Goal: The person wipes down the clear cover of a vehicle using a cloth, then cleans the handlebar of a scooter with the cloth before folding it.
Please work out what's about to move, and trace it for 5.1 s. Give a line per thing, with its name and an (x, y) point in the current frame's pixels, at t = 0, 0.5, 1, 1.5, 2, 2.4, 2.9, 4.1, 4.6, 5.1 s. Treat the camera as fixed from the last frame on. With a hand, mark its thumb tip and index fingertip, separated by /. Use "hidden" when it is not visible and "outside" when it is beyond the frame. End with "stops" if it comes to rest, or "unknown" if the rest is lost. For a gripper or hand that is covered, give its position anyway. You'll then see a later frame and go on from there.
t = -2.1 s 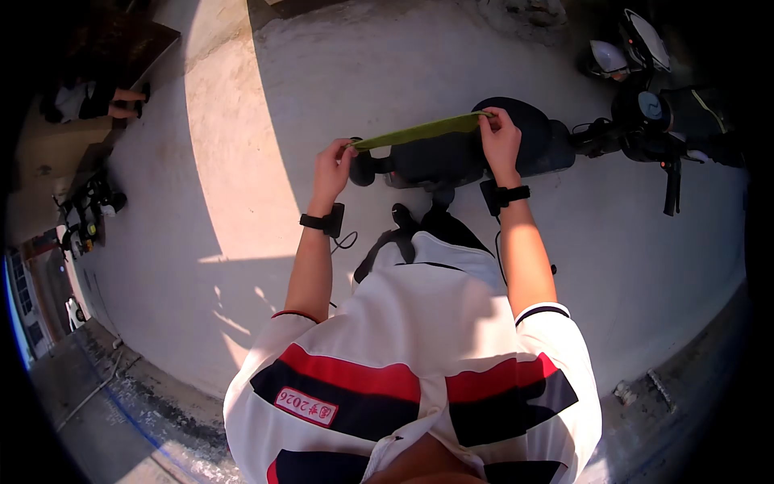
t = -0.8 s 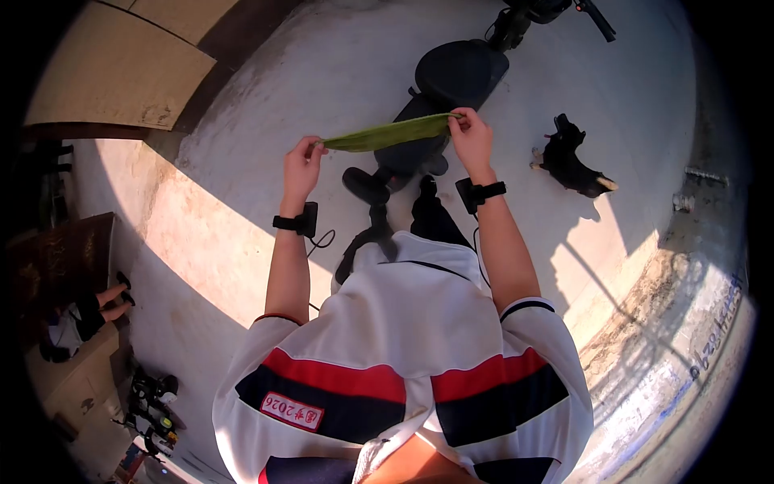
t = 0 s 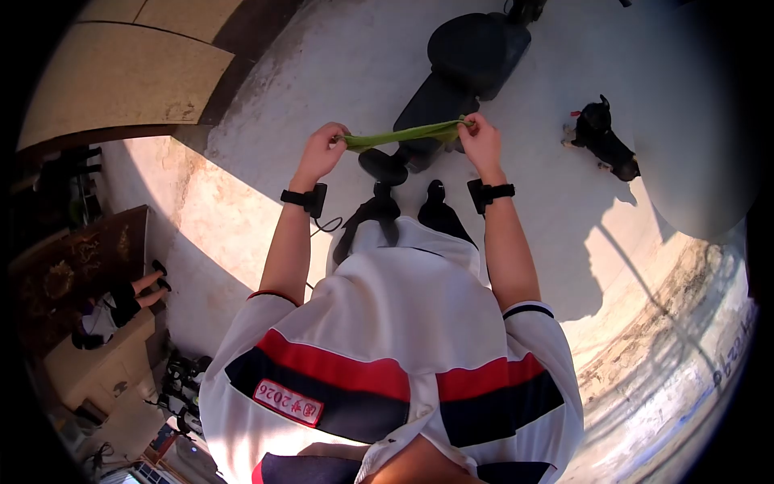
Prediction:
green cloth: (404, 134) (368, 139) (360, 157) (372, 162) (364, 151) (340, 165) (319, 250) (227, 380) (249, 410) (243, 377)
left hand: (343, 136)/(343, 136) (328, 135)/(327, 134) (317, 148)/(317, 147) (334, 146)/(332, 143) (323, 121)/(324, 118) (307, 124)/(308, 121) (304, 209)/(308, 203) (244, 395)/(246, 397) (261, 413)/(262, 415) (243, 369)/(247, 368)
right hand: (459, 124)/(465, 121) (406, 157)/(415, 156) (394, 180)/(400, 170) (403, 185)/(409, 170) (397, 188)/(401, 180) (367, 211)/(373, 205) (329, 299)/(336, 295) (211, 373)/(211, 370) (232, 402)/(232, 400) (244, 389)/(246, 389)

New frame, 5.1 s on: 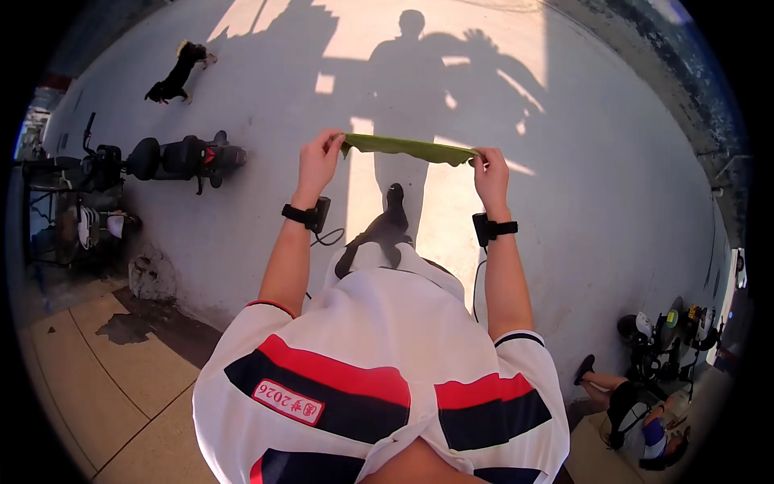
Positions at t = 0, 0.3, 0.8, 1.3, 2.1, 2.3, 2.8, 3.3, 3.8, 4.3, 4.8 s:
green cloth: (409, 148) (314, 176) (183, 238) (163, 264) (164, 175) (167, 169) (163, 162) (166, 156) (165, 154) (162, 162) (159, 176)
left hand: (342, 137)/(341, 135) (250, 191)/(253, 191) (163, 277)/(164, 276) (157, 303)/(156, 303) (142, 202)/(143, 202) (143, 193)/(143, 193) (137, 181)/(138, 181) (138, 163)/(139, 162) (138, 158)/(139, 158) (138, 169)/(139, 167) (134, 181)/(134, 179)
right hand: (477, 156)/(476, 152) (386, 148)/(379, 143) (209, 187)/(210, 183) (160, 212)/(164, 208) (190, 140)/(191, 138) (195, 136)/(198, 135) (187, 146)/(188, 132) (193, 141)/(197, 130) (190, 142)/(191, 135) (187, 159)/(188, 139) (188, 180)/(190, 163)

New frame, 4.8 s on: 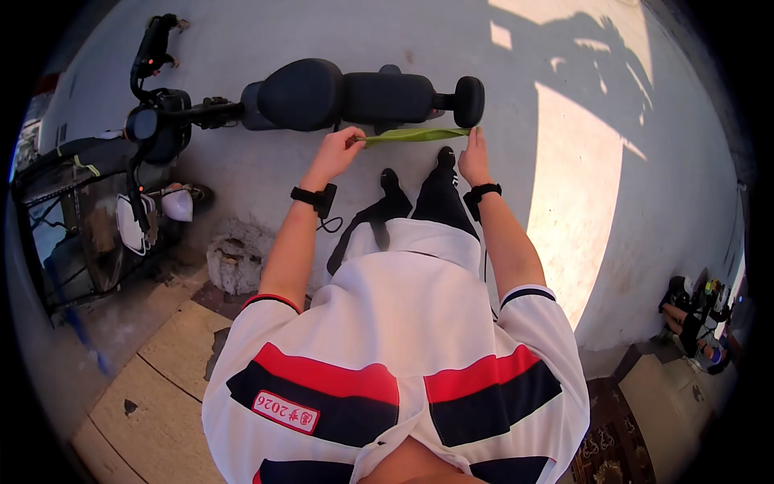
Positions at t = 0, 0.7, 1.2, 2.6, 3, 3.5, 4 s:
green cloth: (416, 136) (391, 96) (339, 107) (373, 106) (300, 106) (184, 174) (150, 206)
left hand: (363, 143)/(361, 139) (318, 118)/(315, 119) (284, 123)/(276, 130) (324, 126)/(325, 109) (244, 138)/(246, 136) (159, 214)/(157, 211) (147, 221)/(132, 224)
right hand: (463, 148)/(473, 125) (465, 88)/(464, 86) (399, 87)/(402, 86) (425, 94)/(427, 95) (365, 70)/(368, 69) (216, 117)/(217, 115) (163, 167)/(161, 163)

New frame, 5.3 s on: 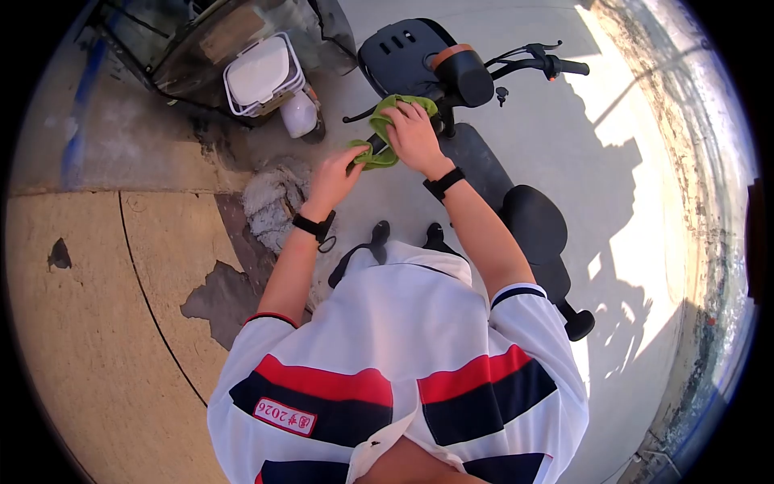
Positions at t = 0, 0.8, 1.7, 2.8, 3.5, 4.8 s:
green cloth: (382, 126) (399, 126) (408, 116) (396, 126) (396, 125) (416, 132)
left hand: (363, 164)/(367, 145) (391, 150)/(388, 115) (385, 150)/(390, 125) (379, 154)/(384, 124) (377, 155)/(379, 130) (389, 149)/(402, 129)
right hand: (389, 127)/(385, 111) (412, 132)/(405, 117) (428, 102)/(427, 92) (409, 138)/(413, 112) (414, 132)/(413, 108) (438, 140)/(438, 120)

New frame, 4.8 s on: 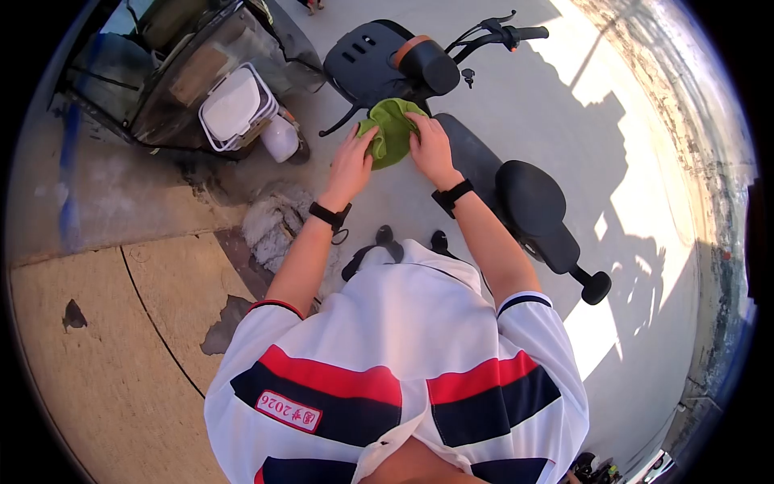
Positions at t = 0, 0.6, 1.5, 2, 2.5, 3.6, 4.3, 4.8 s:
green cloth: (389, 131) (359, 151) (378, 157) (372, 158) (354, 148) (367, 136) (379, 127) (376, 135)
left hand: (368, 153)/(376, 130) (336, 171)/(332, 161) (364, 158)/(375, 141) (345, 165)/(341, 146) (343, 135)/(325, 113) (354, 163)/(349, 142) (357, 159)/(345, 142) (354, 162)/(352, 145)
right hand: (413, 134)/(408, 114) (378, 135)/(374, 116) (404, 165)/(403, 154) (408, 150)/(407, 139) (379, 147)/(371, 123) (373, 119)/(379, 96) (388, 121)/(384, 97) (387, 132)/(380, 105)

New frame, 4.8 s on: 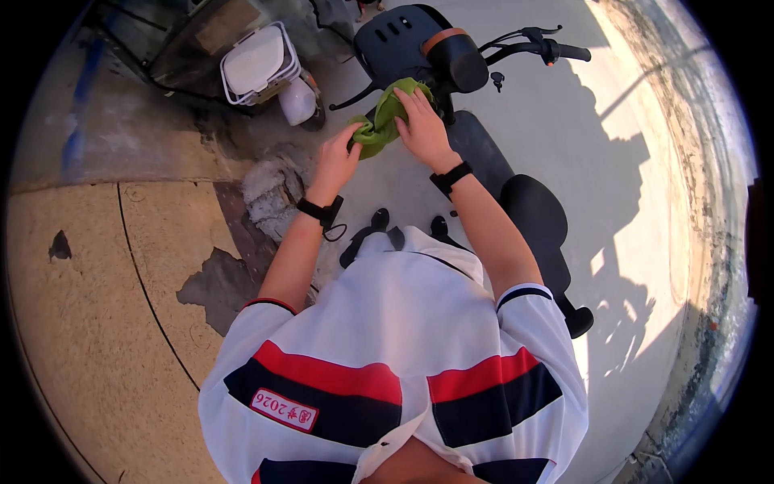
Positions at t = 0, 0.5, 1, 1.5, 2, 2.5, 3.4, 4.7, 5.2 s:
green cloth: (386, 119) (396, 111) (358, 129) (404, 126) (415, 149) (403, 223) (558, 398) (593, 388) (584, 356)
left hand: (358, 142)/(360, 124) (356, 143)/(353, 124) (303, 136)/(300, 133) (374, 134)/(372, 119) (373, 163)/(372, 155) (329, 198)/(325, 190) (563, 363)/(567, 361) (595, 351)/(601, 349) (566, 348)/(567, 343)
right hand: (399, 118)/(397, 89) (421, 98)/(427, 72) (387, 104)/(380, 84) (452, 114)/(454, 105) (490, 138)/(489, 134) (504, 208)/(503, 201) (556, 423)/(562, 420) (587, 417)/(591, 418) (596, 366)/(600, 364)

